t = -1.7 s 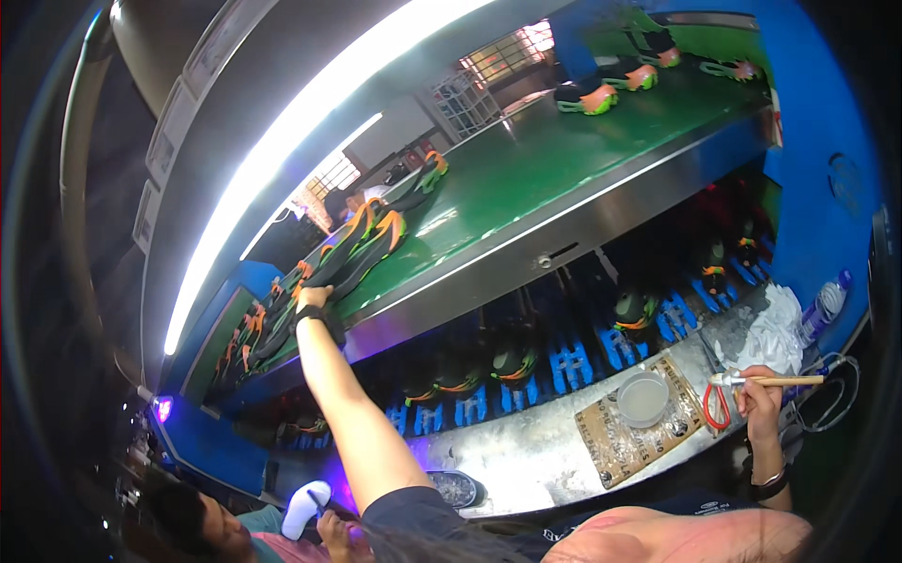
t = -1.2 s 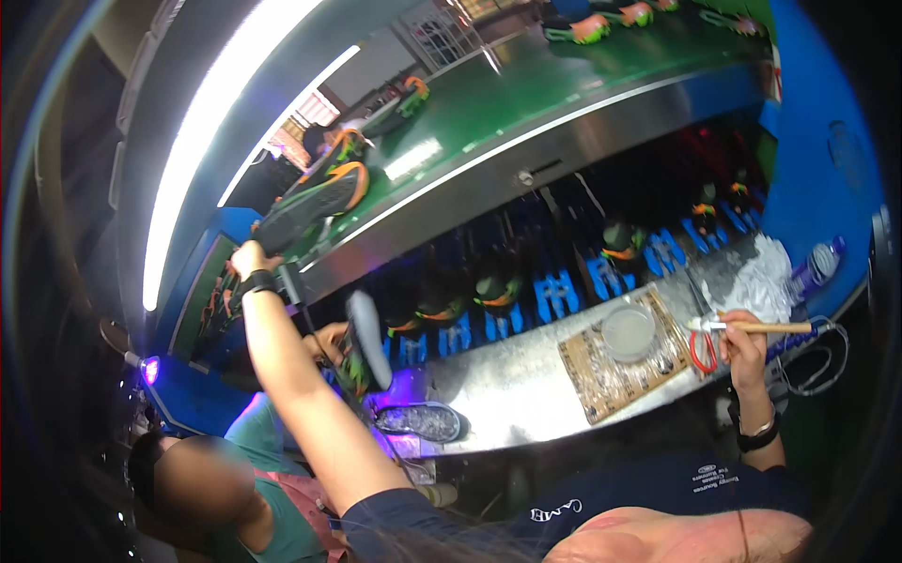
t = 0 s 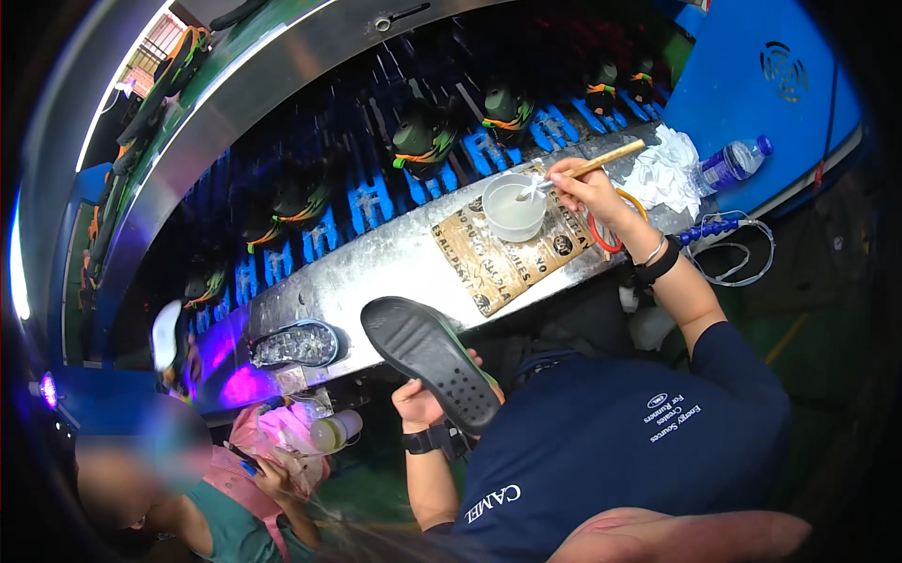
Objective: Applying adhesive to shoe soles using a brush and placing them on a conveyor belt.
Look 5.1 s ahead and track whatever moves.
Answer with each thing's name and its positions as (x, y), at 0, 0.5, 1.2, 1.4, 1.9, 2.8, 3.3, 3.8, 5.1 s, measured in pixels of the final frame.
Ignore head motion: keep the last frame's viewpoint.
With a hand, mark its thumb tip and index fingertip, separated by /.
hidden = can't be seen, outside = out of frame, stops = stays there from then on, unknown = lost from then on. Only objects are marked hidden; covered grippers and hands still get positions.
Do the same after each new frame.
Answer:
wooden-handled adhesive brush: (585, 167) (573, 160) (564, 164) (575, 162) (570, 166) (581, 193) (569, 209) (583, 238) (577, 247)
black sole with orange and green trim: (430, 360) (392, 318) (410, 302) (396, 283) (423, 250) (411, 237) (421, 236) (403, 239) (418, 240)
left hand: (419, 383)/(453, 345) (375, 339)/(403, 317) (404, 327)/(413, 300) (406, 311)/(399, 280) (446, 294)/(423, 249) (446, 289)/(412, 240) (458, 297)/(424, 242) (455, 303)/(438, 278) (445, 293)/(416, 235)
right hand: (555, 179)/(550, 179) (546, 180)/(546, 181) (540, 189)/(540, 185) (544, 182)/(541, 177) (543, 196)/(543, 193) (544, 238)/(542, 237) (531, 256)/(526, 249) (546, 287)/(538, 281) (534, 281)/(524, 271)

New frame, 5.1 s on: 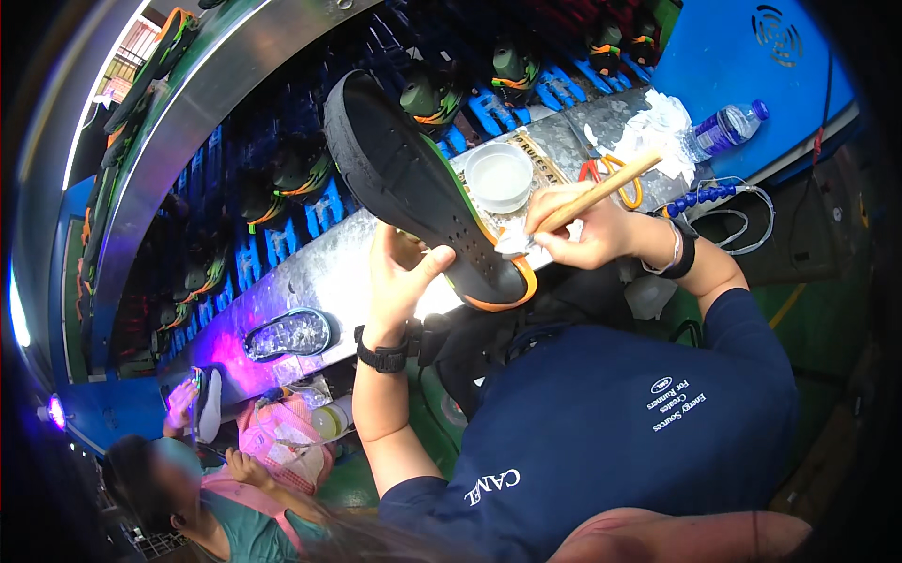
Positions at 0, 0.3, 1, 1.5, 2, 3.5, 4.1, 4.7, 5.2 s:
wooden-handled adhesive brush: (586, 200) (582, 180) (581, 143) (595, 230) (725, 199) (721, 180) (658, 152) (559, 138) (560, 138)
black sole with orange and green trim: (423, 194) (445, 204) (462, 214) (441, 195) (501, 143) hidden hidden hidden hidden
black sole with orange and green trim: hidden hidden hidden hidden hidden (133, 69) (222, 280) (425, 330) (336, 267)
left hand: (453, 252)/(419, 194) (464, 259)/(437, 202) (480, 271)/(455, 210) (460, 255)/(430, 192) (467, 147)/(475, 116) (66, 134)/(70, 132) (123, 283)/(114, 253) (410, 361)/(441, 315) (317, 300)/(349, 266)
right hand: (544, 237)/(534, 226) (534, 215)/(524, 207) (522, 171)/(512, 163) (548, 261)/(538, 251) (683, 205)/(681, 202) (692, 177)/(685, 169) (618, 164)/(610, 154) (526, 161)/(525, 157) (523, 166)/(521, 161)

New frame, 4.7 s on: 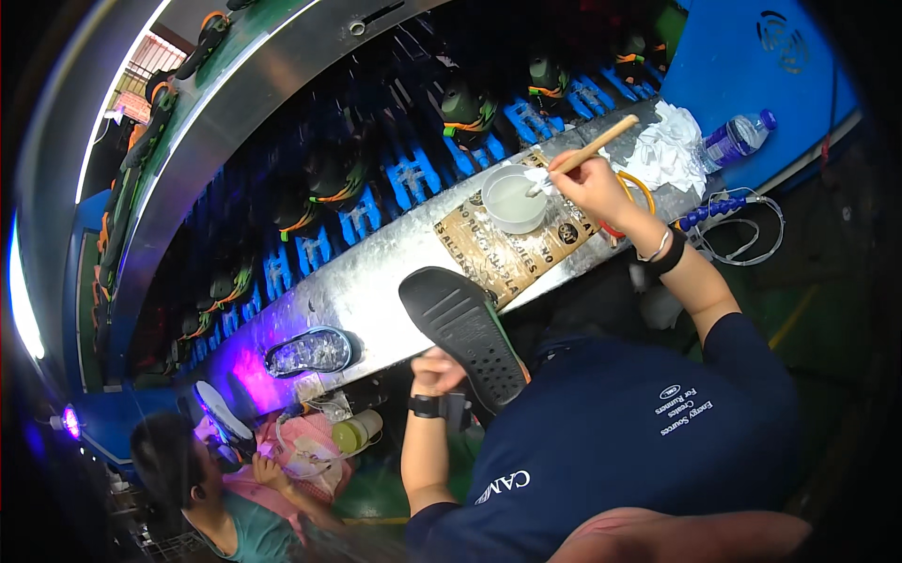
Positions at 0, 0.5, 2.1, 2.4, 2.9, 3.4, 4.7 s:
wooden-handled adhesive brush: (584, 153) (584, 155) (628, 212) (630, 204) (639, 235) (629, 186) (648, 152)
black sole with orange and green trim: (462, 335) (378, 278) (377, 188) (390, 175) (400, 183) (459, 174) (509, 189)
left hand: (449, 364)/(477, 321) (362, 310)/(390, 276) (485, 273)/(439, 229) (489, 274)/(425, 213) (501, 276)/(432, 207) (500, 232)/(449, 165) (536, 232)/(509, 171)
right hand: (554, 177)/(552, 172) (551, 182)/(549, 177) (571, 254)/(561, 246) (580, 227)/(574, 218) (585, 263)/(576, 253) (583, 216)/(577, 209) (600, 173)/(596, 171)

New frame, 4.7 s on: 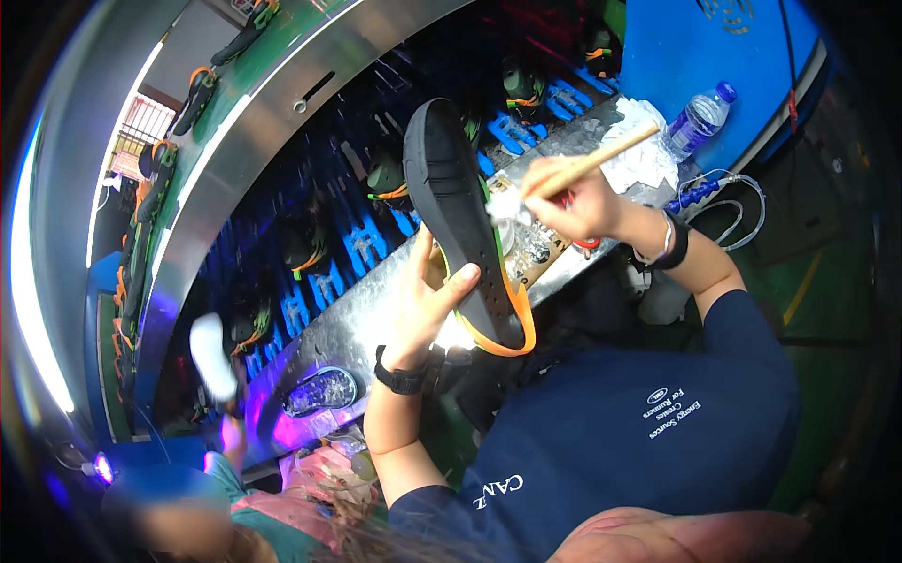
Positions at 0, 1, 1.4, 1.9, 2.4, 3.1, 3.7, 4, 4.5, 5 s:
wooden-handled adhesive brush: (584, 166) (740, 186) (732, 204) (716, 177) (710, 200) (513, 179) (539, 189) (529, 192) (523, 224) (519, 218)
black sole with orange and green trim: (464, 225) outside stops
black sole with orange and green trim: (245, 34) (245, 34) (240, 36) (220, 59) (239, 53) (414, 380) (427, 365) (433, 364) (454, 371) (455, 369)
left hand: (477, 268)/(452, 213) (201, 72)/(194, 78) (232, 50)/(216, 63) (163, 120)/(158, 85) (261, 22)/(231, 25) (390, 351)/(433, 341) (395, 356)/(441, 341) (402, 345)/(445, 328) (413, 339)/(451, 323) (415, 330)/(447, 315)
right hand: (538, 198)/(534, 197) (719, 181)/(715, 174) (721, 200)/(720, 194) (693, 176)/(689, 168) (675, 207)/(670, 195) (496, 208)/(499, 208) (502, 210)/(503, 206) (499, 221)/(496, 217) (488, 265)/(482, 257) (480, 262)/(478, 257)

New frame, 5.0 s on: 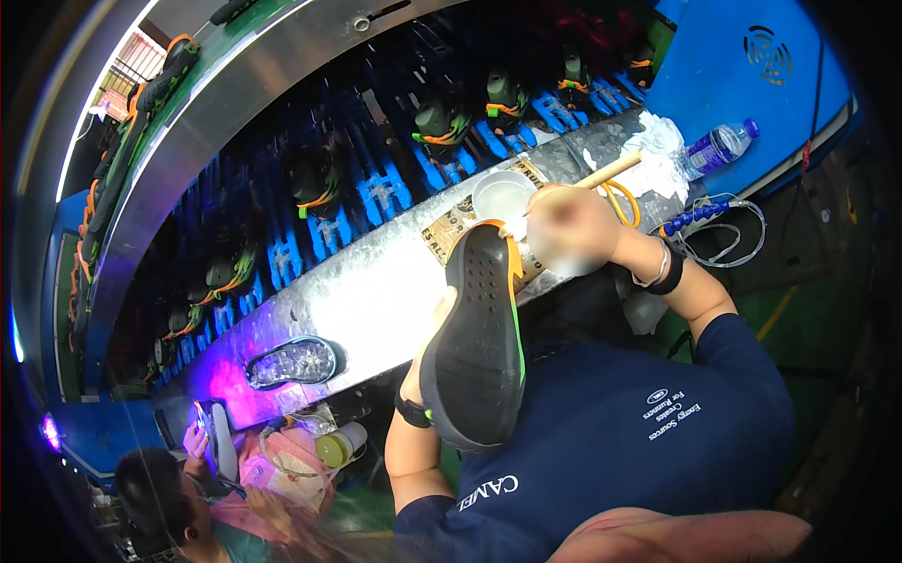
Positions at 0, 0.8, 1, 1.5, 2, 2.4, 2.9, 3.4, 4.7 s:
wooden-handled adhesive brush: (581, 187) (586, 204) (580, 191) (590, 226) (591, 282) (675, 216) (762, 219) (750, 203) (712, 197)
black sole with orange and green trim: (476, 338) (481, 324) (485, 324) (483, 319) (469, 308) (430, 270) outside outside outside
left hand: (456, 283)/(489, 274) (451, 280)/(469, 261) (455, 279)/(471, 259) (458, 276)/(462, 253) (450, 264)/(444, 234) (409, 258)/(386, 196) outside outside/(204, 14) outside
right hand: (534, 222)/(531, 217) (536, 238)/(536, 233) (529, 217)/(531, 212) (531, 266)/(530, 262) (535, 328)/(534, 322) (619, 243)/(616, 238) (733, 213)/(730, 211) (724, 193)/(719, 193) (675, 202)/(670, 201)

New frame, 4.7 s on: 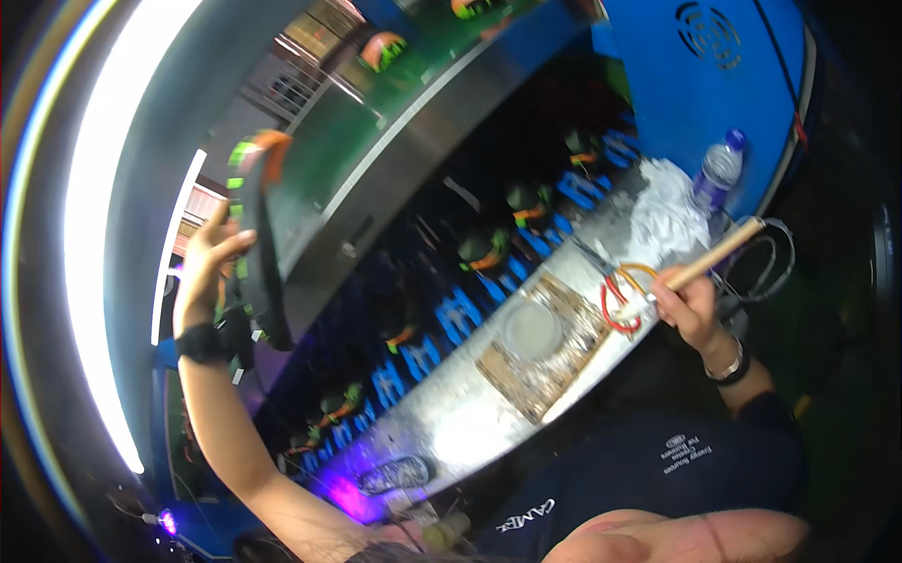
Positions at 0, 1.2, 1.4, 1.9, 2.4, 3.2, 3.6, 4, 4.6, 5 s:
wooden-handled adhesive brush: (698, 267) (555, 287) (560, 289) (563, 307) (549, 345) (553, 330) (553, 333) (555, 350) (566, 381) (584, 406)
black sole with orange and green trim: (259, 236) (469, 449) (489, 449) (495, 449) (507, 454) (511, 454) (514, 450) (510, 445) (501, 427) (488, 421)
left hand: (249, 241)/(235, 206) (447, 441)/(473, 425) (451, 433)/(479, 420) (463, 430)/(494, 417) (470, 431)/(503, 418) (466, 440)/(484, 402) (471, 438)/(481, 398) (469, 436)/(478, 392) (460, 419)/(460, 376) (448, 417)/(440, 371)
right hand: (659, 293)/(656, 291) (541, 317)/(546, 311) (544, 317)/(546, 310) (536, 341)/(534, 337) (519, 371)/(512, 366) (523, 363)/(520, 357) (519, 368)/(520, 364) (521, 387)/(525, 385) (531, 420)/(527, 416) (548, 442)/(545, 439)

